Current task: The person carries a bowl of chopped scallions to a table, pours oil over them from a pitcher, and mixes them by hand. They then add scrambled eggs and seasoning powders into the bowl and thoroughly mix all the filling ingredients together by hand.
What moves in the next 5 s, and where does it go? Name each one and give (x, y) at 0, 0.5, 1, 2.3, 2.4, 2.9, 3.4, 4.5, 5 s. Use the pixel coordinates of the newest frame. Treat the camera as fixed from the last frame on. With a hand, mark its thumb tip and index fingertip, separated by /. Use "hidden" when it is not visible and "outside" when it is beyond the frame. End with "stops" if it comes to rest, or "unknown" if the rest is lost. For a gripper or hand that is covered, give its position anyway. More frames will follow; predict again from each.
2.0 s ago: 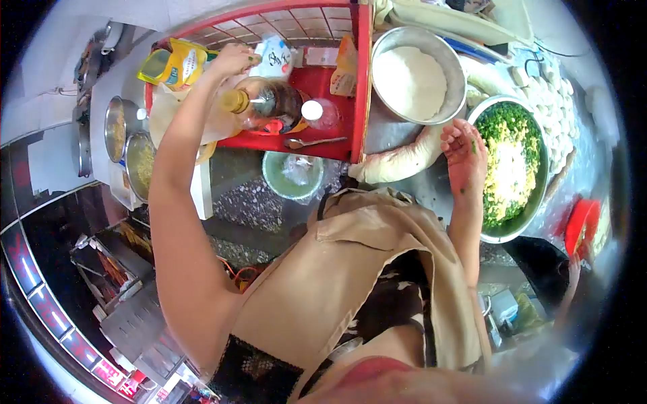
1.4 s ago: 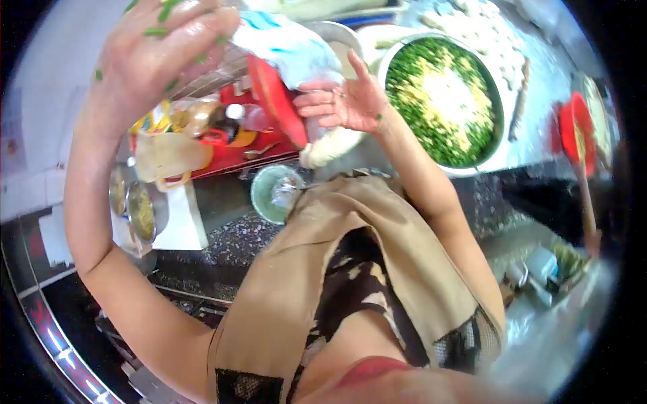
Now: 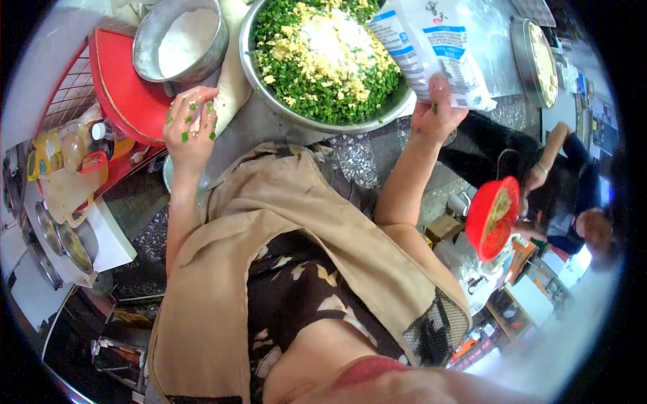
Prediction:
white and blue seasoning bag: (433, 53) (422, 44) (453, 77) (444, 78) (440, 79) (441, 86) (285, 68) (28, 178) (90, 107)
left hand: (209, 107)/(211, 91) (220, 108)/(226, 91) (225, 110)/(232, 93) (217, 112)/(227, 92) (217, 112)/(226, 93) (228, 115)/(239, 99) (189, 172)/(154, 142) unknown
right hand: (436, 79)/(457, 63) (428, 61)/(451, 50) (450, 103)/(473, 98) (442, 106)/(460, 95) (440, 109)/(458, 96) (439, 115)/(453, 105) (279, 110)/(262, 101) (142, 151)/(136, 143) (269, 121)/(248, 114)

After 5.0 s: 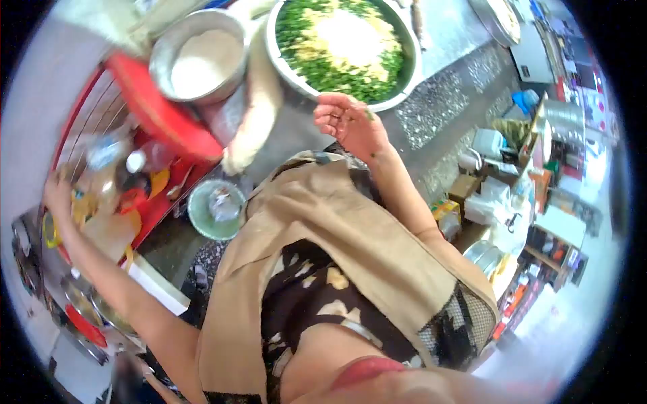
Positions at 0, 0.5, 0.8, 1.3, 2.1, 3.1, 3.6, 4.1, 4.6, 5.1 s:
chopped scallion and egg filling: (340, 47) (340, 47) (348, 49) (357, 42) (344, 50) (347, 46) (349, 43) (348, 47) (349, 49) (344, 50)
left hand: (63, 168)/(61, 168) (344, 50)/(340, 40) (342, 21)/(343, 16) (334, 12)/(331, 10) (315, 20)/(312, 18) (321, 4)/(311, 2) (334, 23)/(329, 20) (321, 26)/(315, 25) (309, 51)/(304, 40) (315, 68)/(295, 53)
right hand: (350, 97)/(323, 98) (384, 25)/(381, 21) (387, 27)/(384, 24) (392, 21)/(392, 20) (358, 5)/(356, 1) (354, 6)/(350, 0) (372, 1)/(377, 3) (361, 10)/(367, 8) (360, 28)/(354, 8) (367, 44)/(362, 26)

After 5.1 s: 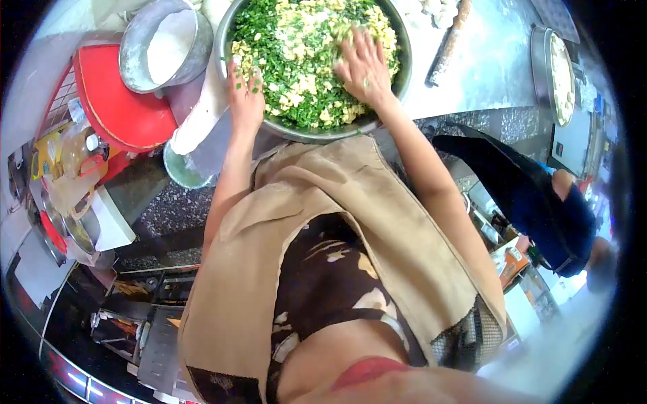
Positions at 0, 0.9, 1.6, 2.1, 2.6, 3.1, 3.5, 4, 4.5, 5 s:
chopped scallion and egg filling: (311, 61) (316, 55) (314, 52) (312, 46) (310, 38) (314, 43) (316, 33) (308, 28) (312, 41) (316, 41)
left hand: (256, 82)/(238, 61) (279, 20)/(288, 28) (275, 49)/(300, 53) (260, 55)/(283, 53) (292, 61)/(282, 44) (283, 43)/(291, 37) (301, 18)/(299, 13) (292, 33)/(296, 20) (317, 61)/(300, 24) (299, 82)/(297, 42)
right hand: (335, 63)/(341, 38) (353, 22)/(350, 29) (362, 46)/(339, 47) (384, 59)/(360, 64) (349, 37)/(362, 31) (346, 29)/(354, 28) (332, 13)/(348, 9) (304, 2)/outside (332, 60)/(320, 23) (348, 55)/(326, 22)

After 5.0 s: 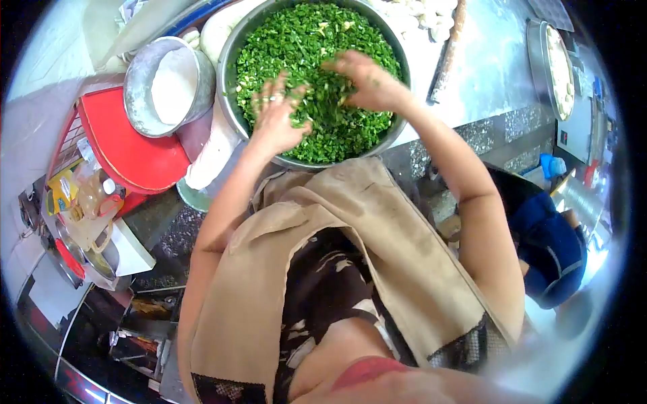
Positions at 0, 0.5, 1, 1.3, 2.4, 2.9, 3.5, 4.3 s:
left hand: (305, 123)/(299, 83) (280, 64)/(282, 59) (294, 44)/(301, 43) (263, 61)/(271, 71) (287, 54)/(302, 62) (294, 68)/(311, 69) (296, 75)/(311, 74) (275, 101)/(277, 90)
right hand: (350, 93)/(326, 61) (328, 70)/(320, 44) (321, 45)/(325, 29) (355, 40)/(353, 44) (348, 42)/(343, 53) (348, 46)/(341, 55) (349, 60)/(334, 63) (358, 95)/(338, 95)

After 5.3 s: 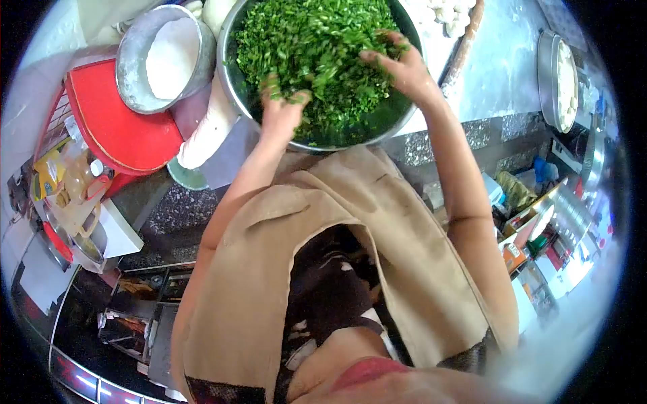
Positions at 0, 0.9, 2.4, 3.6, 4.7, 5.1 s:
chopped scallion and egg filling: (316, 59) (339, 80) (339, 88) (324, 81) (318, 74) (319, 76)
left hand: (296, 87)/(281, 71) (346, 24)/(335, 21) (300, 88)/(298, 63) (272, 78)/(287, 79) (275, 85)/(275, 79) (288, 84)/(281, 66)
right hand: (364, 54)/(379, 35) (369, 96)/(377, 91) (390, 61)/(376, 39) (389, 69)/(367, 71) (359, 86)/(337, 84) (375, 85)/(367, 72)

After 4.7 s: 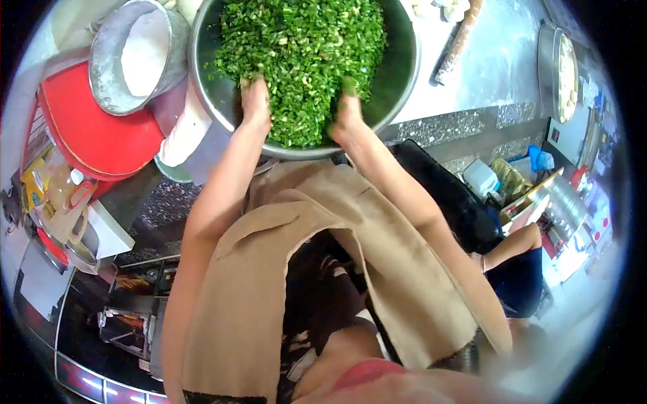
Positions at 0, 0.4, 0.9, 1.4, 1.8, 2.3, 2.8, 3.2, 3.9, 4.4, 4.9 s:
chopped scallion and egg filling: (301, 61) (300, 63) (298, 55) (305, 40) (304, 51) (311, 56) (311, 64) (314, 58) (314, 47) stops
left hand: (255, 74)/(255, 67) (265, 75)/(258, 55) (267, 72)/(267, 55) (269, 44)/(278, 33) (271, 0)/(273, 4) (268, 3)/outside (249, 1)/outside (300, 106)/(315, 59) outside (230, 30)/(258, 36) (237, 30)/(240, 33)
right hand: (347, 73)/(323, 71) (365, 73)/(355, 58) (319, 78)/(326, 60) (333, 29)/(346, 17) outside (283, 16)/(287, 8) (278, 8)/(269, 6) (355, 83)/(317, 39) outside (359, 20)/(374, 18) (379, 30)/(374, 7)

